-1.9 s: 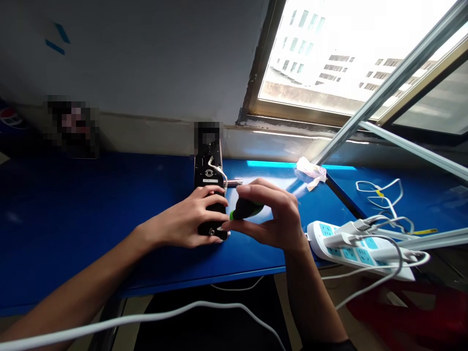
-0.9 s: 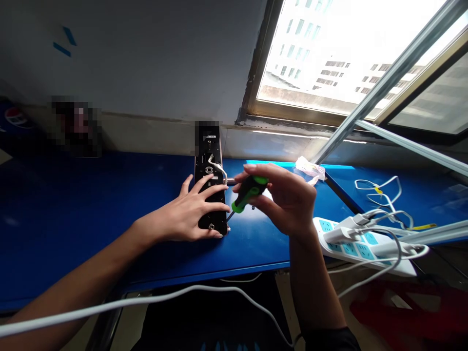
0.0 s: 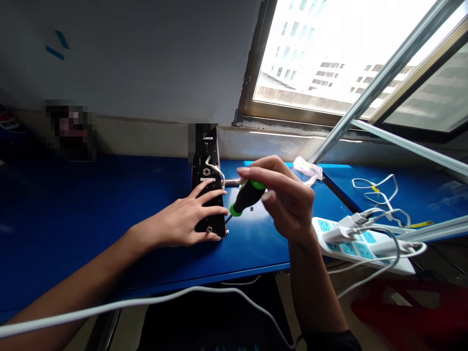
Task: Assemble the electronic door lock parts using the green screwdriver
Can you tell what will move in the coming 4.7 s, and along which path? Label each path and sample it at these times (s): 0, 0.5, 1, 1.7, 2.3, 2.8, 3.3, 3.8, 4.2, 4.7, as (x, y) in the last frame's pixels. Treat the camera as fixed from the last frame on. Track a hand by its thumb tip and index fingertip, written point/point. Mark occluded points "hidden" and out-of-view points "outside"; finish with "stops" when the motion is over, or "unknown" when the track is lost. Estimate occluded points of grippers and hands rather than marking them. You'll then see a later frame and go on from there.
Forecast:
green and black screwdriver: (246, 197) (247, 194) (247, 199) (244, 196) (239, 190) (281, 168) (273, 171) (272, 173) (282, 166) (281, 158)
small black screw: hidden hidden hidden hidden hidden (253, 209) (253, 209) (254, 212) (245, 208) (220, 204)
left hand: (218, 236)/(229, 213) (217, 238)/(229, 215) (218, 239)/(228, 215) (217, 237)/(230, 214) (217, 236)/(228, 214) (224, 225)/(231, 197) (245, 212)/(254, 213) (241, 214)/(247, 213) (245, 213)/(241, 212) (227, 206)/(225, 205)
right hand: (256, 201)/(243, 171) (261, 194)/(252, 165) (249, 207)/(251, 180) (242, 208)/(245, 175) (232, 206)/(229, 167) (266, 177)/(279, 145) (264, 176)/(270, 154) (263, 176)/(269, 156) (271, 169)/(288, 146) (268, 162)/(298, 136)

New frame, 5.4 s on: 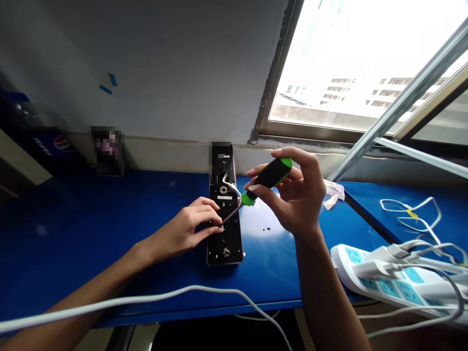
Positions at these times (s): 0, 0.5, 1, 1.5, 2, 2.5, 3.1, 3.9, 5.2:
green and black screwdriver: (265, 181) (231, 181) (219, 176) (210, 171) (214, 181) (209, 177) (215, 182) (213, 180) (264, 172)
left hand: (220, 230)/(220, 230) (218, 231)/(215, 232) (211, 226)/(213, 222) (213, 226)/(212, 212) (215, 225)/(214, 207) (216, 225)/(216, 207) (216, 225)/(216, 207) (216, 226)/(216, 206) (236, 222)/(241, 211)
right hand: (250, 191)/(275, 158) (225, 194)/(227, 144) (215, 191)/(211, 153) (217, 179)/(199, 152) (210, 191)/(203, 162) (221, 181)/(200, 153) (212, 189)/(203, 160) (214, 188)/(200, 161) (259, 180)/(255, 152)

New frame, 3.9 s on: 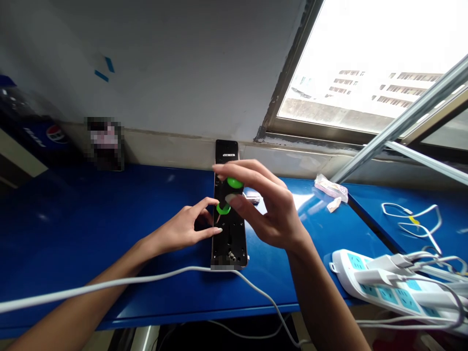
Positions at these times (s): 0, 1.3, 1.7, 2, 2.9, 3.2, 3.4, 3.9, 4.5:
green and black screwdriver: (229, 195) (277, 180) (279, 192) (288, 189) (296, 183) (296, 180) (293, 179) (294, 185) (272, 192)
small black screw: (269, 233) (269, 233) (274, 234) (275, 233) (265, 234) (251, 225) (242, 225) (245, 222) hidden
left hand: (221, 229)/(221, 208) (243, 226)/(248, 215) (265, 233)/(266, 228) (259, 231)/(261, 223) (252, 236)/(257, 223) (245, 232)/(249, 224) (243, 229)/(245, 227) (246, 230)/(244, 224) (245, 232)/(245, 220)
right hand: (229, 202)/(215, 174) (270, 187)/(270, 158) (276, 199)/(272, 176) (283, 197)/(282, 170) (287, 189)/(296, 159) (285, 181)/(306, 155) (281, 182)/(303, 156) (276, 194)/(306, 160) (270, 199)/(279, 168)

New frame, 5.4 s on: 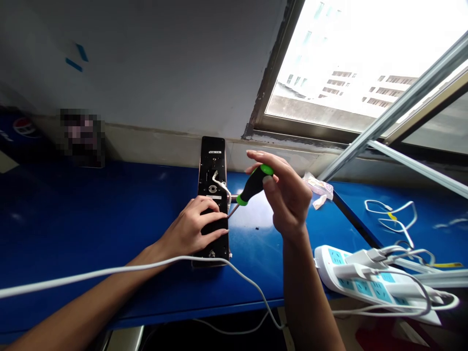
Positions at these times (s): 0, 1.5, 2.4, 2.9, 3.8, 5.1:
green and black screwdriver: (252, 186) (247, 188) (244, 190) (247, 195) (248, 191) (245, 195)
right hand: (263, 184)/(257, 159) (263, 181)/(250, 157) (246, 192)/(243, 162) (241, 197)/(240, 170) (245, 192)/(246, 163) (234, 200)/(236, 173)

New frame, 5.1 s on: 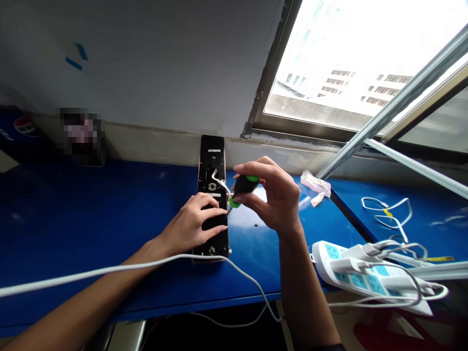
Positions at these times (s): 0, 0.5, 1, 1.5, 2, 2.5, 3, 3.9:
green and black screwdriver: (243, 190) (268, 185) (269, 182) (285, 168) (248, 142) (232, 142) (238, 140) (204, 138)
small black screw: (256, 225) (256, 225) (256, 225) (247, 217) (214, 198) (207, 201) (214, 192) hidden
left hand: (224, 226)/(227, 214) (246, 232)/(250, 225) (247, 234)/(250, 226) (250, 220)/(248, 219) (218, 199)/(217, 198) (213, 199)/(209, 199) (212, 200)/(214, 191) (201, 197)/(204, 187)
right hand: (232, 196)/(234, 169) (260, 185)/(261, 164) (263, 183)/(264, 164) (276, 163)/(290, 143) (237, 143)/(258, 112) (222, 152)/(236, 120) (227, 151)/(241, 121) (198, 150)/(194, 119)

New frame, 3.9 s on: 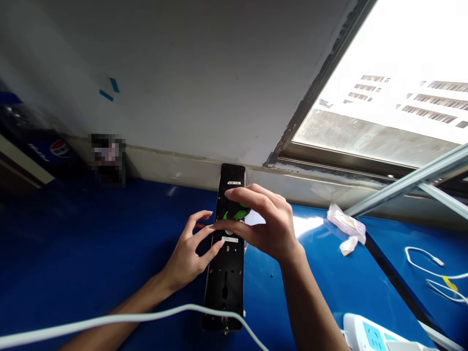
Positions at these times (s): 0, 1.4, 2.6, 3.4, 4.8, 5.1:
green and black screwdriver: (235, 210) (251, 202) (249, 206) (246, 205) (247, 201) (251, 203)
left hand: (218, 240)/(222, 227) (219, 248)/(218, 220) stops
right hand: (225, 216)/(226, 193) (240, 210)/(245, 190) (238, 215)/(238, 190) (241, 212)/(233, 193) (244, 208)/(240, 181) (246, 209)/(241, 184)

